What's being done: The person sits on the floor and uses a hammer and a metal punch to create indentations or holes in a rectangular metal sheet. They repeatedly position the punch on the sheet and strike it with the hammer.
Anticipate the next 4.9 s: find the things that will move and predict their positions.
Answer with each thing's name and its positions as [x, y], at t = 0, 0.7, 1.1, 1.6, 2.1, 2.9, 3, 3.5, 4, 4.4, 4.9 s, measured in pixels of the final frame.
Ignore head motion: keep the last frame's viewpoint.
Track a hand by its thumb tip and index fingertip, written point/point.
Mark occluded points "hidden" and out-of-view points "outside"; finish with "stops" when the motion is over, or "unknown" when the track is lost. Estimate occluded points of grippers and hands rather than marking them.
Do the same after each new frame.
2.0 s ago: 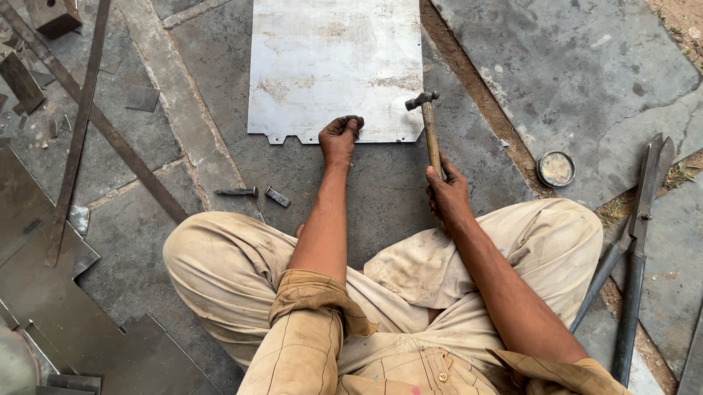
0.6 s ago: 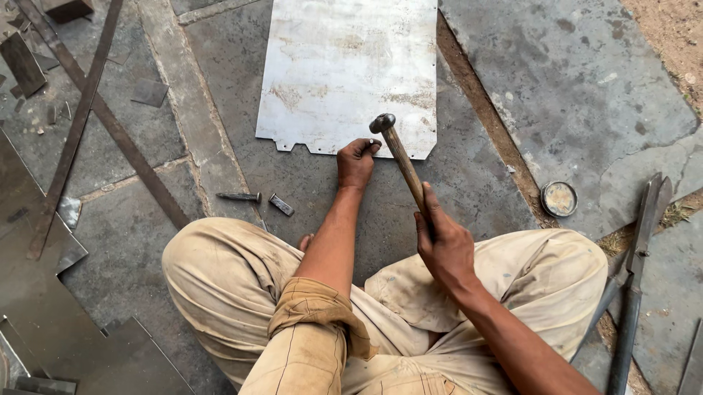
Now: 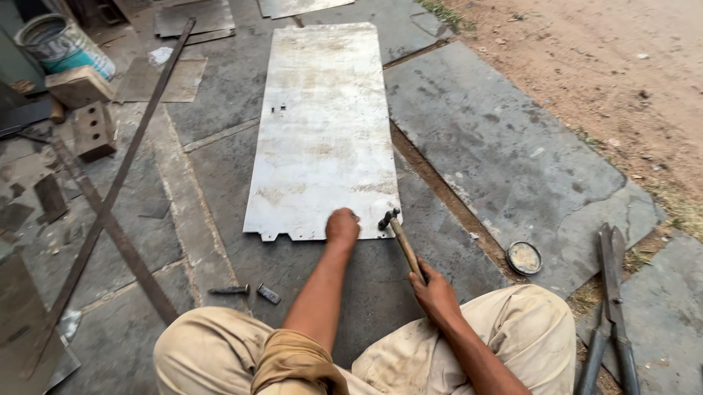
ball-peen hammer with wooden handle: [405, 248] [383, 376] [359, 373] [359, 373] [355, 367] [358, 311] [357, 272] [352, 248] [386, 230] [399, 245] [386, 255]
notched rectangular metal sheet: [324, 121] [324, 121] [322, 117] [310, 86] [384, 113] [370, 161] [370, 165] [369, 177] [366, 187] [366, 185] [364, 180]
left hand: [358, 216]/[359, 218] [341, 266]/[329, 275] [317, 202]/[316, 202] [315, 139]/[311, 133] [324, 168]/[331, 160] [305, 221]/[313, 212] [300, 224]/[313, 214] [303, 229]/[311, 214] [305, 233]/[314, 219] [309, 225]/[305, 204] [303, 229]/[310, 212]
right hand: [412, 272]/[419, 255] [397, 354]/[407, 363] [375, 305]/[379, 292] [311, 272]/[312, 238] [370, 373]/[366, 336] [396, 351]/[402, 328] [396, 320]/[400, 289] [381, 279]/[384, 255] [412, 265]/[419, 270] [428, 271]/[438, 276] [420, 276]/[435, 279]

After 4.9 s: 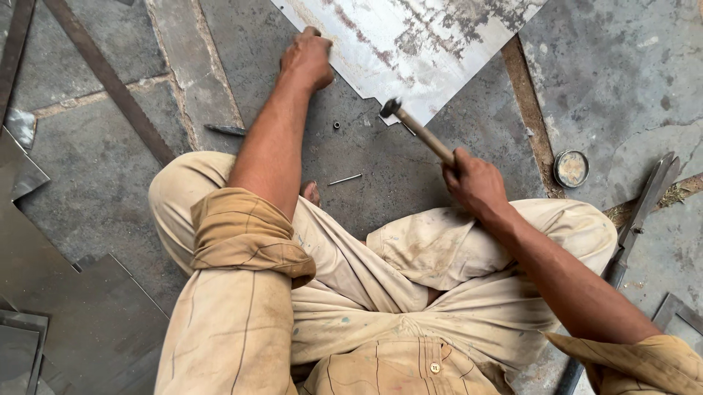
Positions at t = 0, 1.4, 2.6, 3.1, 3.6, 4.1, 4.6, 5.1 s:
ball-peen hammer with wooden handle: [423, 134] [412, 89] [366, 35] [358, 58] [382, 222] stops
notched rectangular metal sheet: [415, 27] [455, 24] outside outside outside outside outside [322, 26]
left hand: [321, 77]/[332, 57] [298, 51]/[316, 20] [305, 54]/[309, 23] [315, 39]/[304, 18] [348, 15]/[325, 30] [387, 26]/[375, 43] [374, 101]/[366, 117] [460, 122]/[452, 129]
right hand: [445, 164]/[459, 170] [410, 138]/[424, 151] [370, 85]/[384, 95] [364, 99]/[375, 113] [433, 165]/[421, 165] [488, 112]/[475, 110] [473, 93]/[459, 96] [479, 150]/[465, 151]

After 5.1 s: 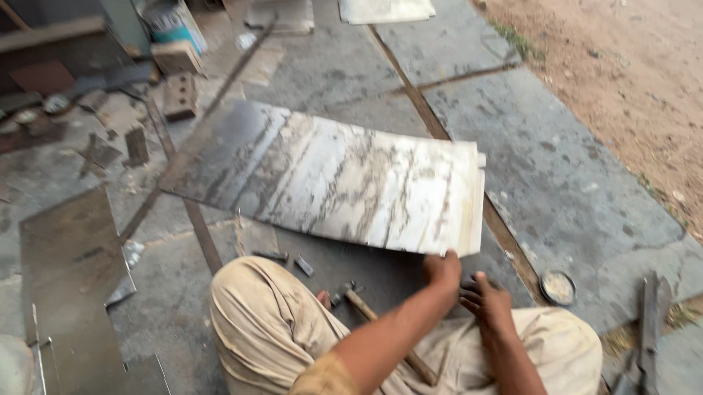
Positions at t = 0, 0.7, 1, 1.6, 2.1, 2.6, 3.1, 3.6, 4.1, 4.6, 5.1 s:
ball-peen hammer with wooden handle: [379, 327] [399, 264] [453, 208] [429, 216] [366, 215] [369, 224] [420, 249] [413, 218] [420, 229] [408, 227] [374, 251]
notched rectangular metal sheet: [335, 181] [317, 160] [317, 160] [317, 160] [317, 160] [321, 164] [329, 153] [383, 155] [373, 167] [370, 174] [380, 171]
left hand: [452, 246]/[449, 253] [325, 197]/[321, 196] [320, 179]/[315, 181] [300, 173]/[293, 181] [293, 172]/[286, 174] [266, 186]/[263, 186] [275, 189]/[268, 189] [349, 196]/[356, 191] [305, 187]/[299, 186] stops
right hand: [475, 271]/[465, 273] [409, 317]/[420, 307] [443, 250]/[450, 261] [427, 251]/[440, 258] [380, 236]/[392, 240] [379, 254]/[394, 262] [420, 280]/[432, 298] [415, 254]/[425, 271] [421, 260]/[433, 271] [410, 270]/[420, 280] [375, 286]/[385, 297]

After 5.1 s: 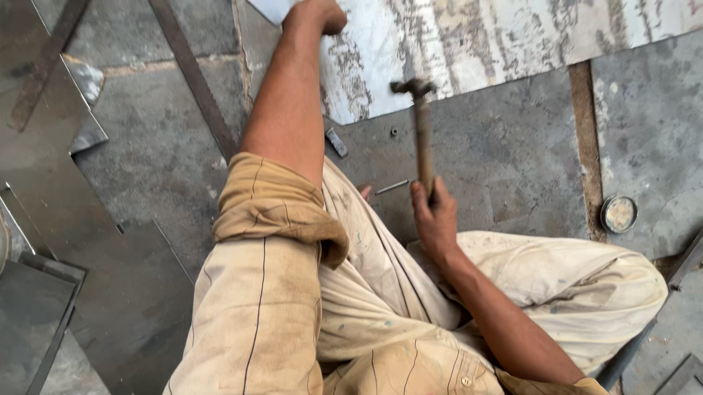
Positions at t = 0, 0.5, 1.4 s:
ball-peen hammer with wooden handle: [423, 143] [408, 151] [424, 148]
right hand: [413, 182]/[419, 195] [413, 172]/[411, 192] [423, 193]/[436, 202]

